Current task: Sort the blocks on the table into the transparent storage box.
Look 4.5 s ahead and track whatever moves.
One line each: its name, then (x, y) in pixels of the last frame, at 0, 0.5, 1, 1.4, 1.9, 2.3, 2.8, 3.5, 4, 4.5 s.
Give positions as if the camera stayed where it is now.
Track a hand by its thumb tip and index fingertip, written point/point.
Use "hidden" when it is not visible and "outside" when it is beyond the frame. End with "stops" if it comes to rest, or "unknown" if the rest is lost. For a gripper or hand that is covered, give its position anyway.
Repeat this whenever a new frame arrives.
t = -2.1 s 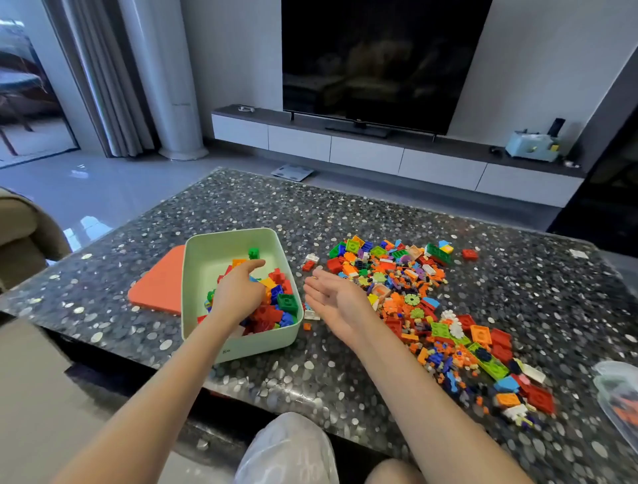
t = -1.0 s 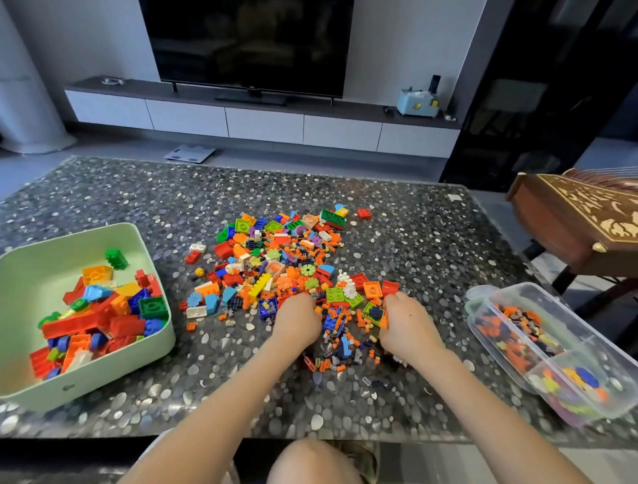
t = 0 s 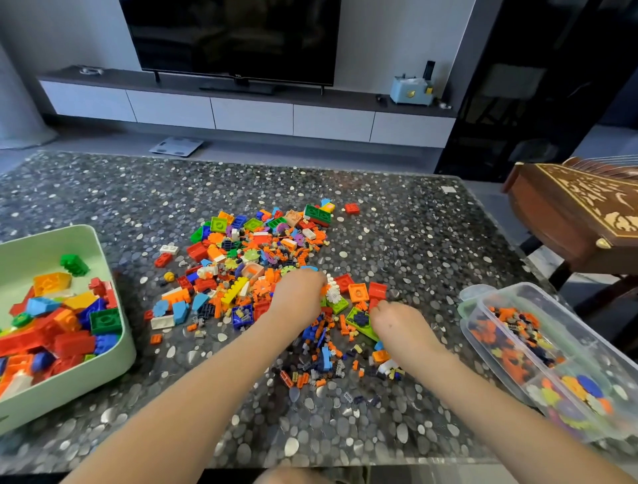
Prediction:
long lime green brick: (361, 324) (361, 324) (363, 321) (369, 307) (368, 301) (344, 319) (235, 304) (75, 322) stops
square lime green brick: (320, 298) (320, 298) (321, 298) (320, 299) (307, 286) (252, 287) (171, 318) (29, 371) stops
left hand: (312, 288)/(319, 284) (314, 279)/(314, 285) (329, 305)/(318, 283) (331, 310)/(313, 292) (317, 266)/(301, 280) (271, 273)/(268, 279) (95, 304)/(88, 299) (108, 291)/(141, 264) (255, 317)/(265, 284) (283, 313)/(272, 296)
right hand: (390, 322)/(373, 321) (393, 326)/(383, 324) (359, 329)/(375, 312) (387, 316)/(380, 301) (361, 283)/(369, 293) (338, 321)/(333, 307) (195, 288)/(199, 292) (266, 293)/(263, 291) (329, 306)/(333, 282) (336, 343)/(353, 325)

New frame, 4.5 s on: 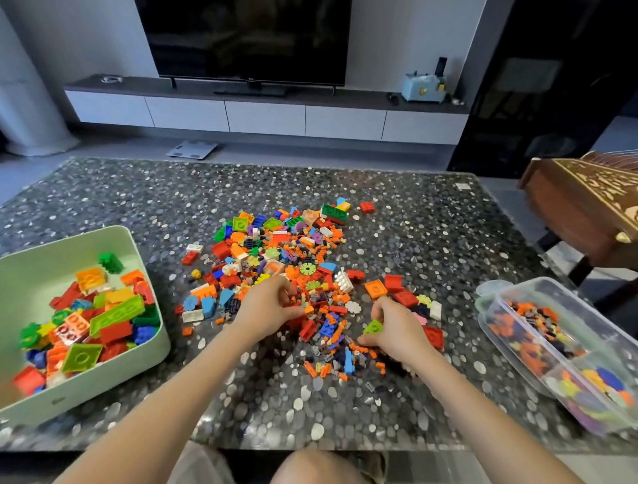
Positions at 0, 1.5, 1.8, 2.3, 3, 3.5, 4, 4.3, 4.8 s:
handful of red and lime bricks: (374, 326) (418, 322) (411, 328) (382, 306) (112, 290) stops
square orange brick: (376, 288) (376, 288) (376, 288) (376, 288) (376, 288) (376, 288) (362, 303) (400, 302) (434, 303)
left hand: (305, 307)/(294, 291) (318, 330)/(312, 317) (317, 328)/(308, 310) (283, 299)/(285, 305) (86, 281)/(86, 259) (260, 285)/(271, 275) (321, 293)/(307, 288) (333, 291)/(317, 293) (326, 296)/(325, 294)
right hand: (356, 336)/(371, 319) (410, 331)/(409, 320) (401, 336)/(411, 329) (364, 295)/(357, 303) (113, 257)/(93, 269) (365, 293)/(367, 279) (367, 300)/(357, 288) (400, 304)/(393, 291) (424, 295)/(423, 296)

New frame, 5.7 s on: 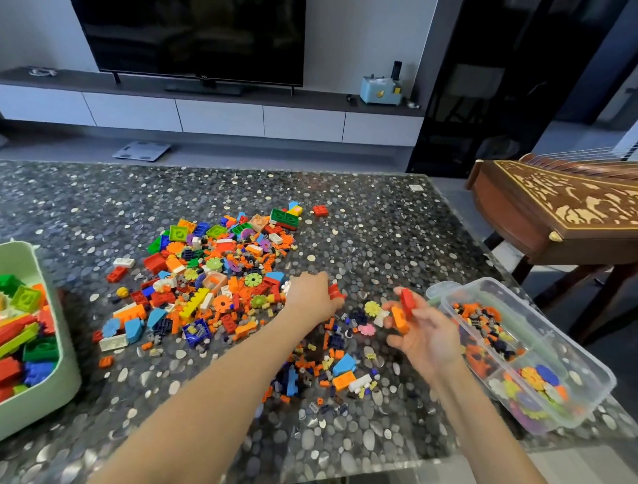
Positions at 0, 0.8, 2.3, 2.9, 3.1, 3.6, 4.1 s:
square orange brick: (400, 318) (306, 328) outside stops
handful of red bricks: (334, 291) (214, 282) outside stops
handful of white, red and orange bricks: hidden hidden hidden (325, 290) (318, 292) (349, 328) (359, 356)
left hand: (342, 293)/(323, 283) (230, 284)/(225, 291) (235, 295)/(232, 283) (251, 296)/(239, 290) (250, 294)/(241, 283) (304, 327)/(297, 325) (275, 341)/(292, 351)
right hand: (406, 309)/(389, 291) (288, 294)/(286, 315) (291, 324)/(288, 305) (313, 274)/(323, 284) (305, 292)/(321, 291) (332, 322)/(327, 310) (348, 359)/(331, 348)

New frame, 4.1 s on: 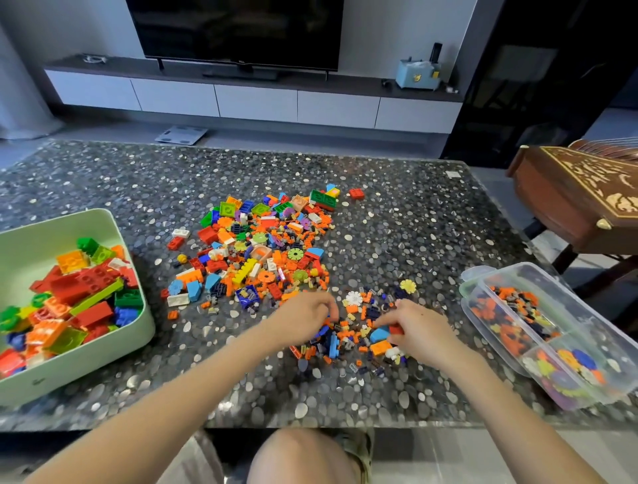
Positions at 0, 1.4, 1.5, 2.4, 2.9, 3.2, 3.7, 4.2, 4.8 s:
handful of white, red and orange bricks: (395, 328) (384, 300) (376, 303) (106, 316) stops
light blue brick: (333, 345) (327, 299) (315, 278) (193, 278) (113, 279) stops
dark blue brick: (315, 317) (315, 317) (315, 317) (315, 317) (315, 317) (315, 317) (315, 317) (338, 303) (291, 275)
left hand: (321, 305)/(337, 316) (338, 273)/(333, 290) (316, 264)/(313, 278) (59, 277)/(78, 250) (195, 272)/(221, 250) (283, 294)/(304, 290) (320, 309)/(310, 290) (336, 303)/(321, 299) (286, 275)/(299, 279)
right hand: (386, 329)/(370, 318) (368, 296)/(372, 300) (360, 290)/(359, 294) (112, 254)/(111, 257) (347, 293)/(335, 291) (388, 347)/(389, 334) (387, 290)/(386, 298) (379, 289)/(373, 281) (329, 294)/(324, 284)

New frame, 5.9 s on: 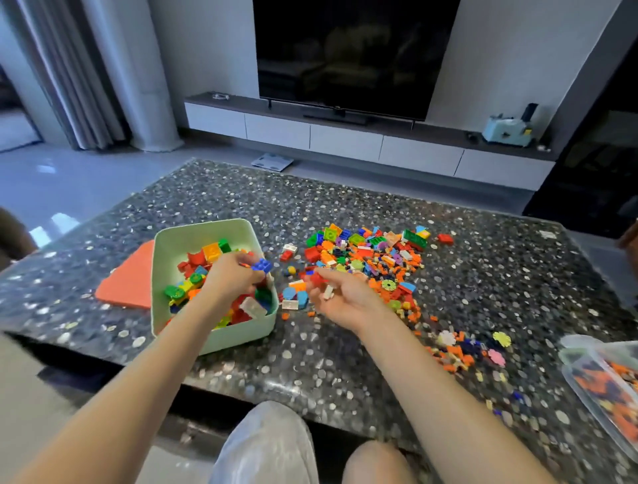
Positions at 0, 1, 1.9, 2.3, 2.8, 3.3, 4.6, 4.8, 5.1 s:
dark blue brick: (261, 266) (240, 290) (240, 290) (240, 290) (240, 290) (240, 290) hidden hidden hidden
left hand: (262, 277)/(260, 270) (347, 296)/(361, 295) (395, 331)/(388, 325) (392, 299)/(383, 297) (406, 299)/(391, 299) (386, 268)/(377, 279) (277, 270)/(290, 255) (356, 313)/(365, 308) (393, 321)/(398, 316)
right hand: (314, 274)/(311, 276) (420, 294)/(412, 271) (442, 319)/(433, 308) (424, 326)/(435, 323) (434, 307)/(427, 306) (395, 303)/(393, 300) (357, 289)/(346, 288) (422, 342)/(422, 335) (422, 356)/(423, 349)

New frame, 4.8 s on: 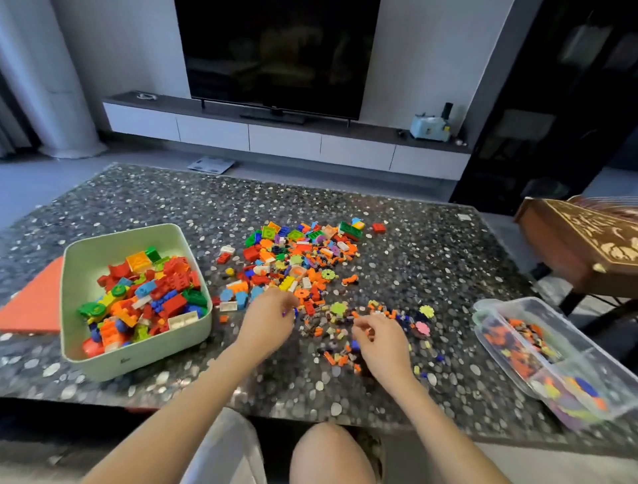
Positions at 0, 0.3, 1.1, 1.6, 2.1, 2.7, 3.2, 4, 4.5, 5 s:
transparent storage box: (558, 359) (558, 359) (558, 359) (558, 359) (558, 359) (558, 359) (558, 359) (558, 359) (551, 356) (504, 338)
blue gear piece: (356, 345) (357, 342) (405, 294) (384, 311) (438, 306) (471, 317) (513, 335) (601, 387) (564, 370) (530, 355)
yellow gear piece: (427, 311) (427, 311) (427, 311) (427, 311) (425, 310) (452, 315) (490, 332) hidden hidden hidden
pink gear piece: (423, 328) (423, 328) (423, 328) (423, 328) (423, 328) (426, 329) (424, 329) (577, 388) hidden hidden
left hand: (289, 304)/(298, 299) (326, 308)/(332, 302) (336, 299)/(339, 293) (339, 297)/(344, 298) (349, 302)/(361, 302) (426, 322)/(418, 312) (426, 322)/(413, 321) (573, 372)/(582, 377) (436, 321)/(459, 321) (311, 313)/(323, 291)
right hand: (353, 323)/(354, 316) (355, 336)/(357, 329) (407, 292)/(399, 289) (375, 313)/(380, 310) (428, 305)/(434, 307) (449, 311)/(462, 318) (487, 327)/(507, 337) (605, 384)/(587, 364) (544, 339)/(546, 335) (463, 336)/(462, 334)

